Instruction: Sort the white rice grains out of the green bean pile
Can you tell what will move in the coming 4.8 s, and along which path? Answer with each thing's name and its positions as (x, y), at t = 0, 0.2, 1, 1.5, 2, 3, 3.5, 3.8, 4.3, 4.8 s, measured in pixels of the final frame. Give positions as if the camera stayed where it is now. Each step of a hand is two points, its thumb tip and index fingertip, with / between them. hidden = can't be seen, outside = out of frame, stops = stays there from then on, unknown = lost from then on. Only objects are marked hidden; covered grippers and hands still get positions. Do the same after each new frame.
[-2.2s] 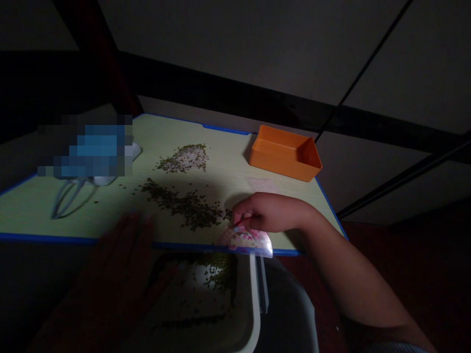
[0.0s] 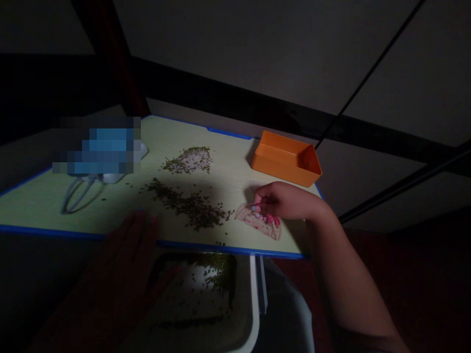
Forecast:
pink transparent protractor: (260, 221) (257, 221) (255, 212) (256, 218) (255, 216) (259, 214) (256, 221) (257, 218) (253, 217) (257, 222)
right hand: (265, 211)/(259, 213) (263, 210)/(257, 214) (260, 204)/(256, 207) (263, 209)/(255, 212) (259, 206)/(254, 210) (262, 205)/(255, 208) (262, 210)/(254, 214) (262, 208)/(256, 211) (255, 207)/(248, 210) (258, 212)/(252, 216)

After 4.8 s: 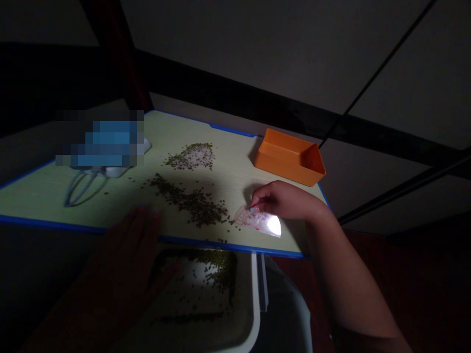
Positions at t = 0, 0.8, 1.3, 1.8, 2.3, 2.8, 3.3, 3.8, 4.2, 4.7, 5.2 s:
pink transparent protractor: (259, 220) (256, 219) (254, 218) (255, 217) (254, 214) (252, 212) (253, 215) (253, 220) (251, 228) (247, 244) (257, 226)
right hand: (260, 210)/(254, 214) (258, 209)/(252, 213) (257, 207)/(252, 211) (259, 206)/(253, 210) (257, 202)/(254, 208) (252, 202)/(248, 206) (254, 206)/(248, 210) (253, 211)/(249, 213) (253, 217)/(251, 223) (242, 229)/(245, 234) (257, 212)/(256, 218)

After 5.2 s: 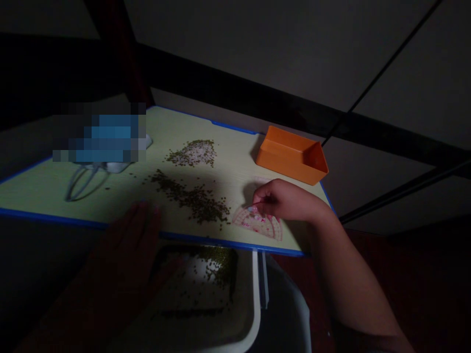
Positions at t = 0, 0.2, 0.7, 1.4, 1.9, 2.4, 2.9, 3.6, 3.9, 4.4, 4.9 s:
pink transparent protractor: (258, 224) (256, 221) (253, 227) (252, 220) (254, 219) (252, 222) (247, 221) (245, 223) (243, 222) (243, 220) (237, 221)
right hand: (259, 210)/(258, 215) (255, 209)/(255, 214) (250, 215)/(252, 221) (253, 208)/(253, 213) (252, 208)/(254, 213) (250, 209)/(252, 214) (247, 207)/(248, 212) (242, 209)/(245, 215) (242, 208)/(244, 214) (239, 206)/(240, 211) (231, 210)/(228, 213)

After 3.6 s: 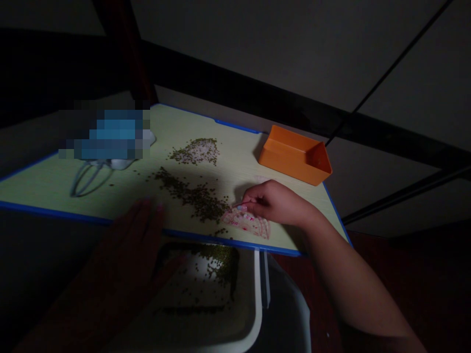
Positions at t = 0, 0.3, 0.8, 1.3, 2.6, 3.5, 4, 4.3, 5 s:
pink transparent protractor: (247, 222) (246, 221) (245, 219) (240, 220) (222, 228) (223, 223) (206, 215) (201, 220) (172, 297)
left hand: (179, 257)/(164, 211) (180, 256)/(164, 211) (182, 256)/(164, 211) (180, 256)/(163, 211) (185, 259)/(163, 213) (177, 269)/(161, 217) (152, 276)/(152, 220) (95, 260)/(141, 219) (33, 195)/(111, 191)
right hand: (245, 208)/(248, 214) (244, 207)/(246, 213) (242, 205)/(243, 210) (234, 208)/(231, 211) (217, 219)/(213, 217) (218, 212)/(222, 210) (205, 204)/(212, 204) (197, 207)/(201, 208) (192, 279)/(200, 290)

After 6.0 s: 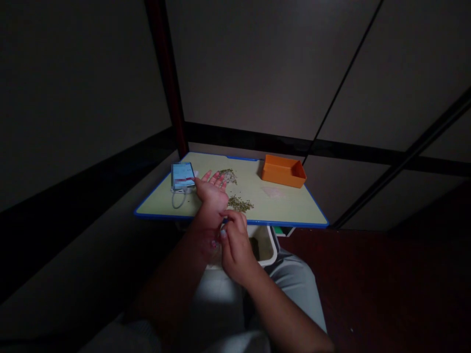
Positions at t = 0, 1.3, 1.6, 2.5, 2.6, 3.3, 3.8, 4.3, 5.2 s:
pink transparent protractor: (214, 247) (211, 241) (211, 242) (201, 248) (201, 248) (208, 235) (204, 234) (209, 241) (216, 249)
right hand: (223, 237)/(217, 240) (218, 230)/(211, 228) (220, 230)/(213, 229) (208, 241)/(202, 241) (209, 239)/(203, 237) (219, 226)/(212, 225) (214, 233)/(210, 228) (217, 237)/(212, 234) (222, 235)/(219, 240)

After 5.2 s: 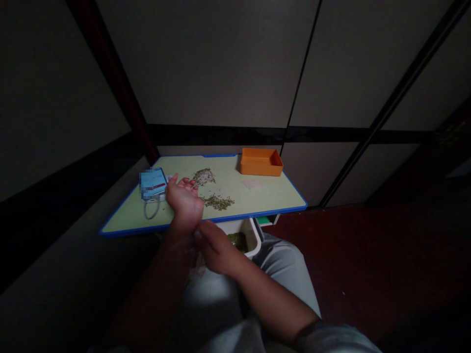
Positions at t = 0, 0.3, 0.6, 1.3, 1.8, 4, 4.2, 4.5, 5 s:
pink transparent protractor: (191, 254) (188, 244) (184, 239) (185, 243) (185, 246) hidden (215, 181) (255, 195) (260, 199)
right hand: (197, 238)/(194, 244) (197, 231)/(194, 231) (193, 235)/(188, 231) (196, 236)/(188, 234) (198, 239)/(192, 239) unknown

